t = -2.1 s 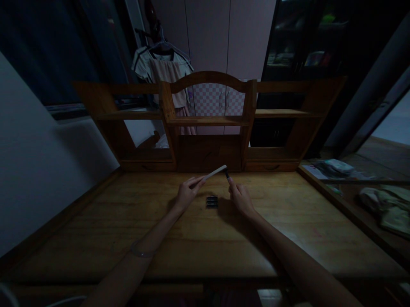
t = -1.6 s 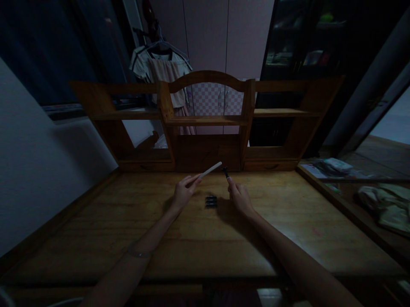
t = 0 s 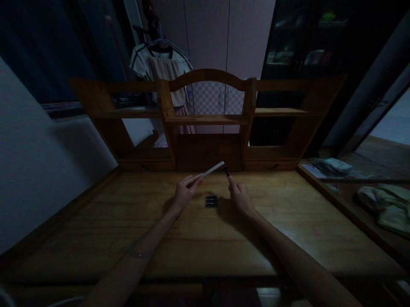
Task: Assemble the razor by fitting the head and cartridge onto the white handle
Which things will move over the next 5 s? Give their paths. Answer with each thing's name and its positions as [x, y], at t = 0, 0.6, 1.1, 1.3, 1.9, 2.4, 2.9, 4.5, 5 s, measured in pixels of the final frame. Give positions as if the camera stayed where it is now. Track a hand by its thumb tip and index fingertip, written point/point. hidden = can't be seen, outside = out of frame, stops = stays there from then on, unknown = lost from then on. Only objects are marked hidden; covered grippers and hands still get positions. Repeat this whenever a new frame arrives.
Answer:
white toothbrush: [208, 172] [208, 174] [207, 172] [207, 173] [209, 174] [207, 173] [206, 172] [200, 172] [173, 199]
left hand: [202, 181]/[203, 174] [202, 181]/[204, 175] [202, 181]/[202, 174] [201, 181]/[202, 175] [202, 181]/[203, 176] [201, 181]/[203, 174] [201, 180]/[202, 174] [195, 179]/[196, 175] [170, 200]/[171, 207]

